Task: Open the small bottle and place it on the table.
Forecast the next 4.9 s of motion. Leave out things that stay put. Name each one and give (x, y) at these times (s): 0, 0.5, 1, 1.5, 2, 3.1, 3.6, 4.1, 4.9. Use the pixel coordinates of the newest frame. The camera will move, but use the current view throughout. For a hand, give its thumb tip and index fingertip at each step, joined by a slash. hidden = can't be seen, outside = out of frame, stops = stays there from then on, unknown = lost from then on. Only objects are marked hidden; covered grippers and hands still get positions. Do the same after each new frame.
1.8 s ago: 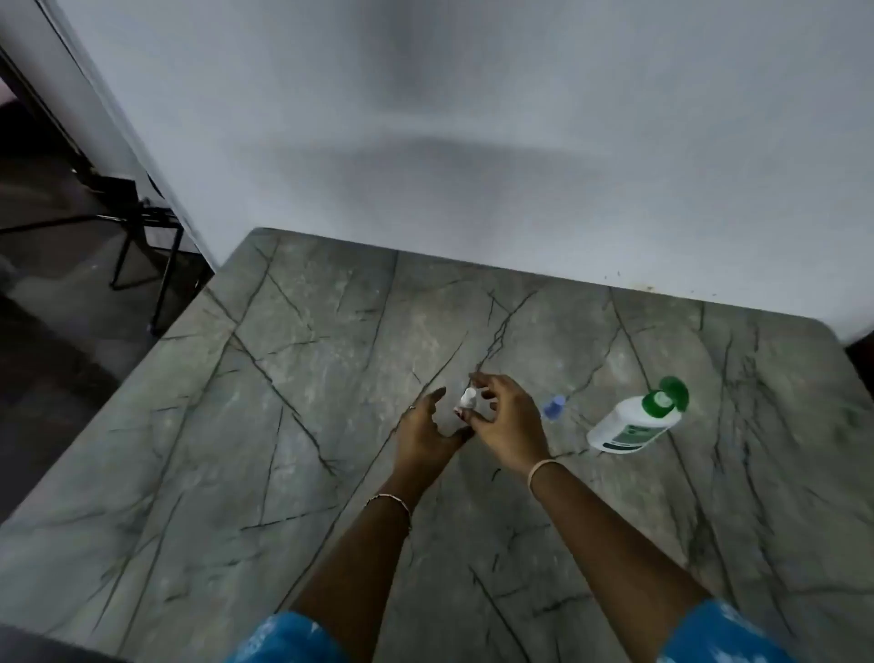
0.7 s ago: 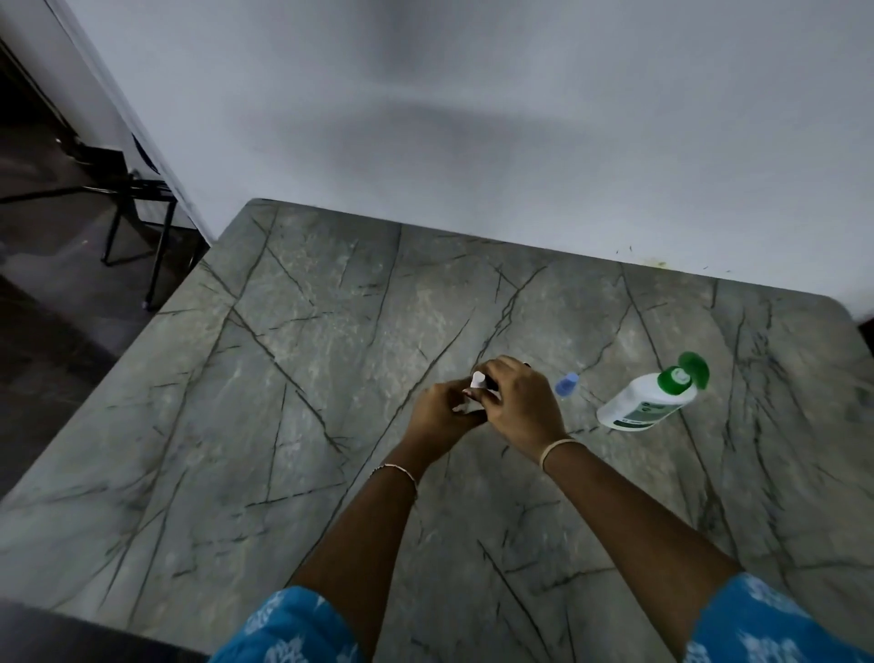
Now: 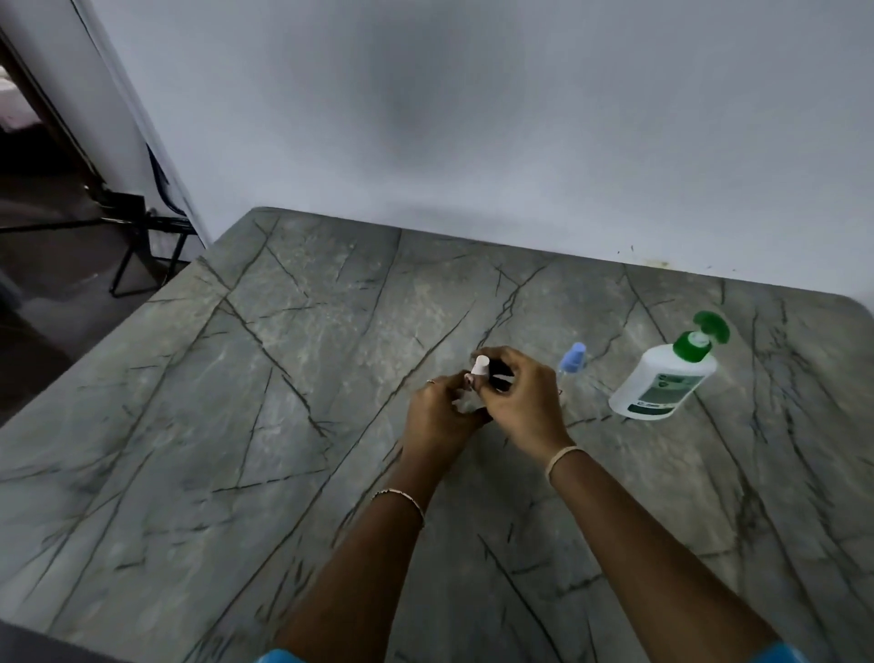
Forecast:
small clear plastic bottle: (471, 399) (471, 401) (473, 408) (478, 417) (476, 415) (474, 403) (475, 411) (479, 413) (483, 416)
white spray cap with tube: (481, 368) (481, 382) (484, 392) (487, 403) (483, 410) (482, 408) (533, 398) (549, 435) (540, 445)
left hand: (493, 404)/(479, 376) (488, 415)/(481, 394) (488, 415)/(479, 399) (494, 434)/(484, 405) (495, 429)/(483, 405) (504, 422)/(479, 384) (504, 430)/(482, 393) (506, 430)/(485, 392) (507, 436)/(483, 385)
right hand: (473, 368)/(473, 355) (464, 377)/(462, 373) (460, 324)/(467, 371) (447, 385)/(471, 377) (473, 396)/(487, 376) (460, 399)/(466, 375) (511, 371)/(518, 352) (540, 408)/(548, 408) (531, 419)/(555, 412)

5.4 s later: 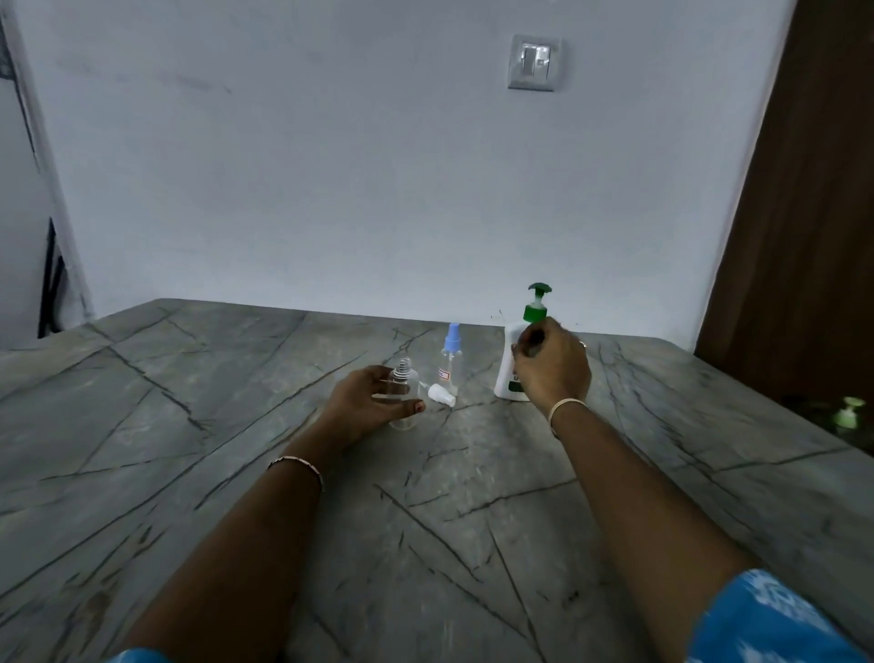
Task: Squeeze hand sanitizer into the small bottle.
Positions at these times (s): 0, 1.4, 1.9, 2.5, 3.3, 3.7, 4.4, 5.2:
white sanitizer bottle with green pump: (524, 357) (513, 374) (487, 384) (476, 393) (471, 394) stops
left hand: (425, 411)/(404, 380) (436, 405)/(418, 378) (438, 403)/(419, 375) (438, 394)/(419, 369) (435, 392)/(411, 364) (435, 394)/(411, 364) (431, 377)/(413, 364) (428, 384)/(422, 366)
right hand: (519, 344)/(526, 336) (493, 366)/(517, 276) (471, 383)/(440, 312) (461, 389)/(425, 330) (448, 404)/(411, 339) (455, 405)/(419, 319) (457, 399)/(416, 335) (439, 407)/(421, 317)

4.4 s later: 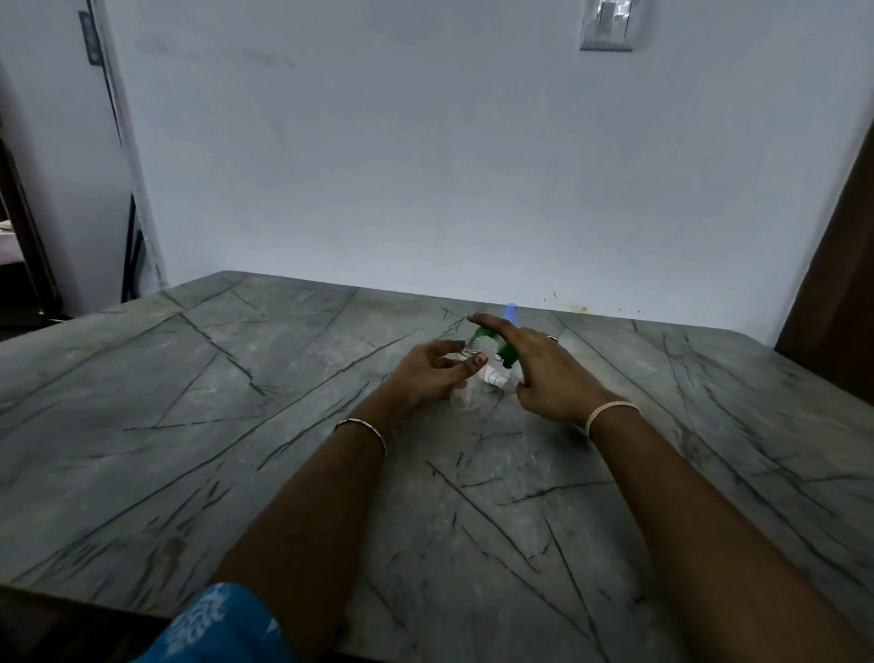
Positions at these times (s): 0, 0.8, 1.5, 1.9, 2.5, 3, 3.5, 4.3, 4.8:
right hand: (512, 381)/(473, 313) (494, 389)/(480, 294) (501, 373)/(474, 312) (492, 377)/(476, 324) stops

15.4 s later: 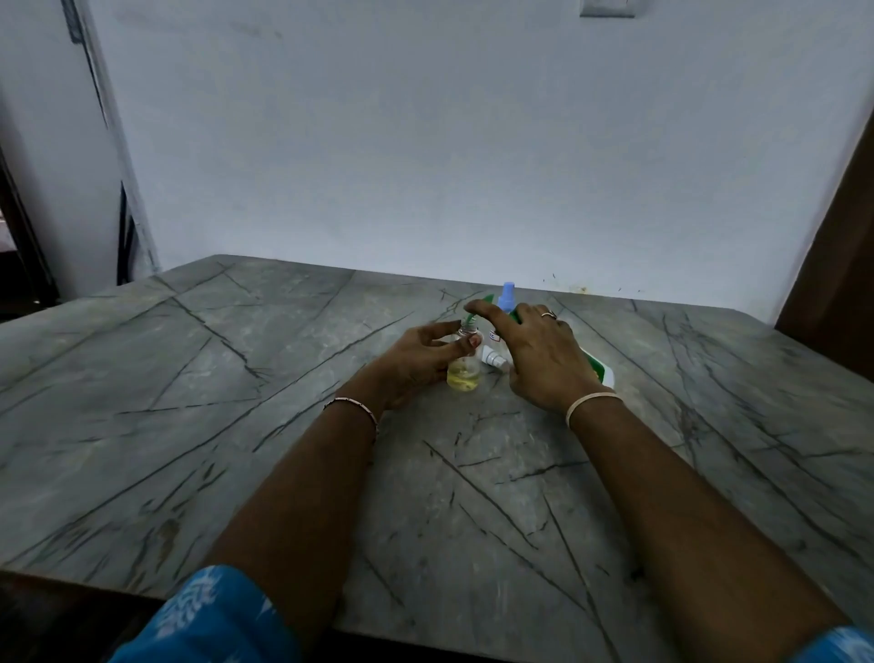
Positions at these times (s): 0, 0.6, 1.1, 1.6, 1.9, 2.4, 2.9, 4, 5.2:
left hand: (477, 341)/(468, 328) (476, 341)/(464, 327) (477, 341)/(465, 329) (479, 340)/(463, 329) (480, 345)/(464, 328) (479, 346)/(463, 329) (479, 345)/(465, 328) (476, 346)/(465, 330) (475, 391)/(460, 325)

